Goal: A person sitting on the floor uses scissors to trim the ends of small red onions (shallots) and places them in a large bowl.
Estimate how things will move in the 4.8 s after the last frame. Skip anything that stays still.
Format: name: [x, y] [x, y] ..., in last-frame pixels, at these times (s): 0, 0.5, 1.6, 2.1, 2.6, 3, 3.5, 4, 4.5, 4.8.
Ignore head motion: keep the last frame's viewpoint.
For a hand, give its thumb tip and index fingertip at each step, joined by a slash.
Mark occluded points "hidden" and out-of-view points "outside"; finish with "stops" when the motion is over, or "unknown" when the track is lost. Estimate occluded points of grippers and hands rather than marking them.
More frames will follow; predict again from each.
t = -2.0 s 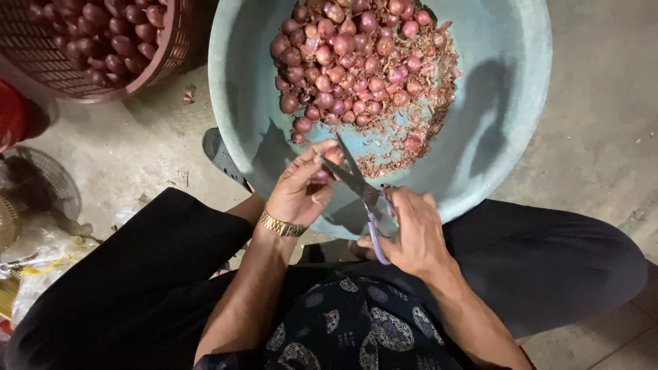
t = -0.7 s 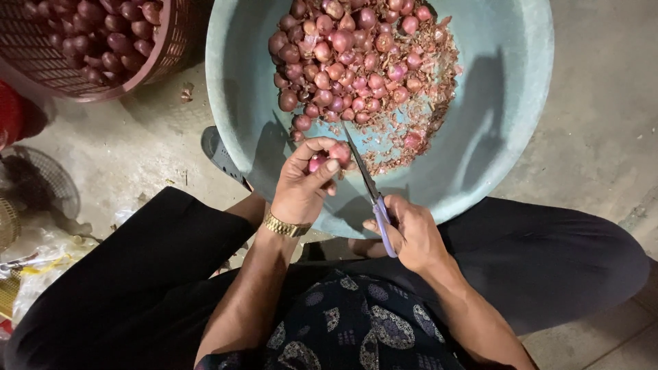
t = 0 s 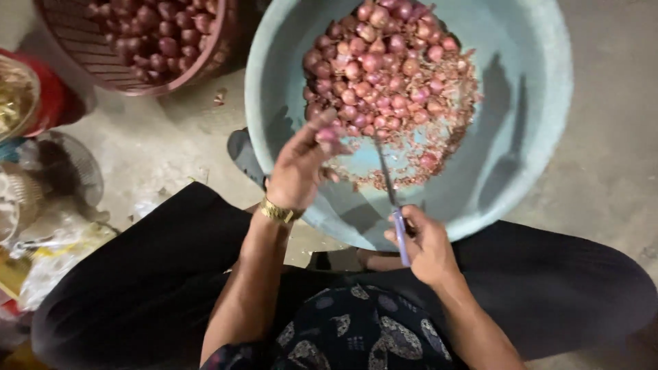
purple-handled scissors: [394, 203] [386, 202] [383, 208] [393, 203] [389, 210] [411, 196] [409, 196] [395, 199] [396, 201] [411, 194]
small purple shallot: [328, 137] [362, 163] [349, 155] [371, 166] [363, 171] hidden hidden hidden hidden hidden
large red shallot: [317, 110] [317, 110] [317, 110] [317, 110] [317, 110] [317, 110] [331, 119] [345, 128] [356, 147] [320, 123]
left hand: [330, 140]/[332, 109] [365, 179]/[363, 148] [332, 150]/[357, 161] [365, 167]/[383, 172] [354, 152]/[365, 184] [245, 54]/[255, 40] [325, 137]/[315, 137] [334, 121]/[346, 112] [337, 129]/[361, 153] [299, 104]/[325, 116]
right hand: [382, 237]/[392, 225] [366, 249]/[400, 217] [364, 249]/[394, 220] [369, 250]/[403, 215] [379, 235]/[390, 237] [403, 220]/[397, 217] [400, 218]/[396, 219] [386, 223]/[387, 220] [378, 239]/[394, 218] [401, 222]/[396, 214]

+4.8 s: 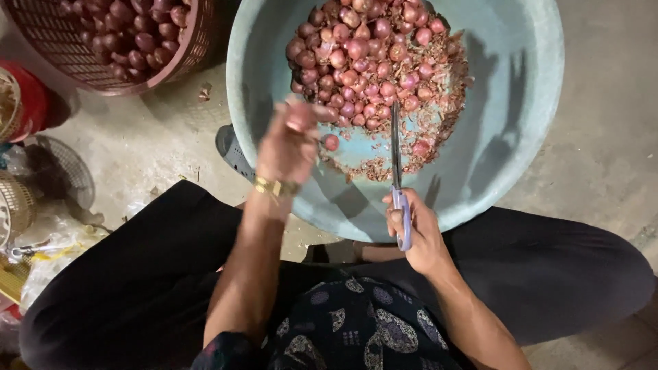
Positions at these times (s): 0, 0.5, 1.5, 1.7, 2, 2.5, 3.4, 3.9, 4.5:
purple-handled scissors: [398, 184] [393, 184] [374, 191] [375, 191] [378, 193] [377, 192] [400, 186] [407, 181] [381, 189]
small red shallot: hidden hidden [338, 141] [343, 155] [349, 156] [345, 143] hidden hidden hidden
round red shallot: [330, 143] [330, 143] [330, 143] [330, 143] [330, 143] [330, 143] [330, 143] [338, 137] [351, 128]
left hand: [278, 98]/[306, 108] [318, 136]/[309, 119] [333, 147]/[336, 122] [345, 158]/[344, 139] [344, 159]/[343, 142] [346, 153]/[338, 136] [288, 114]/[292, 102] [337, 144]/[326, 138] [359, 143]/[353, 113]
right hand: [389, 212]/[385, 205] [388, 209]/[384, 207] [361, 238]/[379, 211] [359, 235]/[382, 210] [370, 223]/[381, 216] [356, 237]/[386, 205] [395, 207]/[387, 207] [401, 201]/[393, 203] [362, 233]/[387, 207]

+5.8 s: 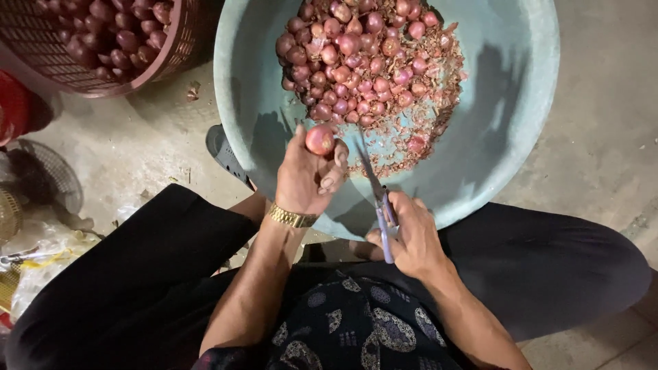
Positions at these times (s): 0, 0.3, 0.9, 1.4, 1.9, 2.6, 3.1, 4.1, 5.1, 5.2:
purple-handled scissors: [378, 192] [372, 190] [378, 191] [376, 189] [371, 191] [392, 185] [394, 182] [368, 190] stops
round red shallot: [321, 140] [337, 144] [344, 151] [344, 150] [338, 148] [183, 79] hidden hidden hidden hidden
left hand: [295, 121]/[337, 137] [311, 131]/[350, 155] [323, 124]/[346, 168] [328, 134]/[343, 164] [323, 136]/[343, 159] [188, 87]/[201, 85] [329, 128]/[324, 110] [343, 172]/[338, 157] [344, 160]/[353, 146] [347, 162]/[354, 147]
right hand: [360, 235]/[384, 212] [351, 234]/[384, 202] [361, 224]/[387, 210] [360, 222]/[390, 215] [355, 232]/[385, 210] [383, 206]/[384, 210] [381, 203]/[384, 207] [359, 223]/[381, 206] [357, 231]/[379, 209] [363, 232]/[377, 217]

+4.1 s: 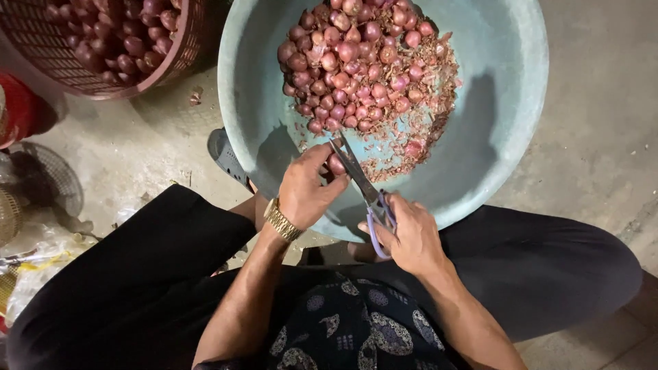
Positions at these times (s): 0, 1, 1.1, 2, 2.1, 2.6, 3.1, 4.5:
purple-handled scissors: [370, 195] [374, 196] [374, 197] [394, 186] [395, 186] [379, 193] [367, 197] [372, 195]
small red shallot: [316, 125] [316, 125] [316, 125] [328, 124] [330, 124] [337, 124] [335, 157] [345, 157]
left hand: [346, 177]/[341, 162] [347, 166]/[356, 152] [349, 167]/[357, 153] [326, 137]/[323, 120] [321, 139]/[318, 128] [344, 136]/[341, 115] [348, 165]/[339, 152] [341, 164]/[350, 150]
right hand: [360, 228]/[382, 212] [359, 236]/[380, 214] [364, 237]/[378, 222] [387, 207]/[383, 214] [385, 207]/[384, 215] [369, 218]/[374, 218] [351, 241]/[380, 210] [351, 241]/[382, 206]

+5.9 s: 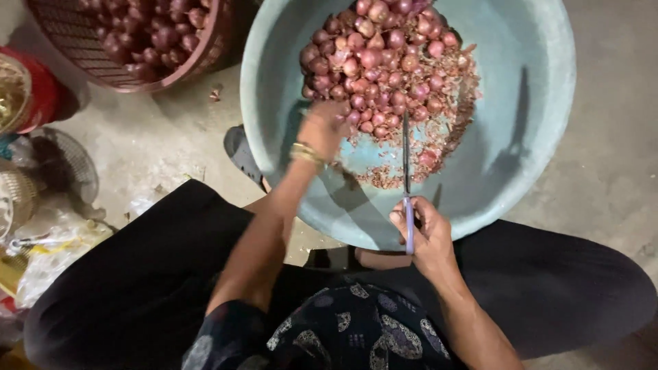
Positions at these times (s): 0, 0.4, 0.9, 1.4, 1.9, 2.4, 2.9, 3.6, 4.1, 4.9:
purple-handled scissors: [407, 191] [406, 191] [393, 190] [386, 195] [392, 195] [391, 193] [391, 196] [393, 196] [387, 198] [383, 206]
pink-red shallot: hidden hidden [354, 125] [360, 169] [356, 145] [363, 157] [354, 152] [349, 151] [354, 157] [343, 163]
left hand: [347, 123]/[342, 116] [349, 134]/[339, 125] [360, 138]/[356, 106] [365, 169]/[358, 159] [352, 156]/[361, 125] [366, 170]/[365, 146] [367, 163]/[357, 137] [362, 165]/[354, 131] [361, 176]/[363, 141] [351, 181]/[357, 168]
right hand: [391, 213]/[396, 215] [389, 214]/[397, 216] [378, 224]/[391, 207] [378, 224]/[391, 218] [376, 233]/[394, 218] [369, 235]/[398, 210] [370, 236]/[396, 214] [380, 227]/[395, 222] [363, 242]/[399, 212] [373, 247]/[396, 222]

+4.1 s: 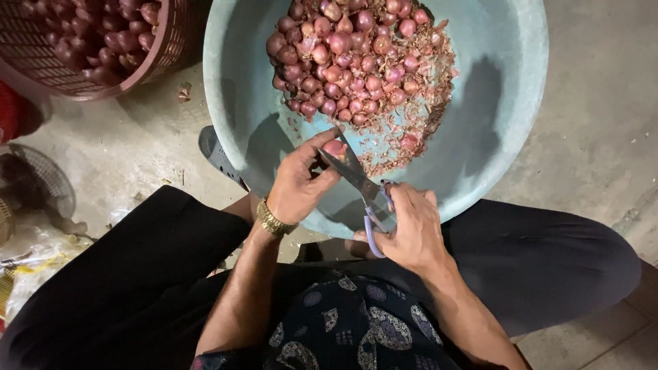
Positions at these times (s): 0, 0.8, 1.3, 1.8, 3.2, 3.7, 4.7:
purple-handled scissors: [369, 190] [366, 199] [381, 190] [395, 172] [397, 200] [408, 203] [360, 199]
pink-red shallot: [334, 150] [324, 157] [297, 138] hidden hidden hidden hidden
pink-purple shallot: hidden hidden hidden hidden [366, 181] [357, 176] [319, 160]
left hand: [340, 170]/[339, 133] [330, 176]/[335, 162] [303, 140]/[317, 136] [332, 111]/[322, 109] [376, 188]/[369, 186] [357, 180]/[352, 158] [312, 158]/[310, 144]
right hand: [348, 236]/[383, 204] [358, 241]/[380, 214] [373, 221]/[383, 214] [382, 197]/[383, 197] [389, 236]/[412, 223] [397, 239]/[413, 230] [355, 221]/[364, 231]

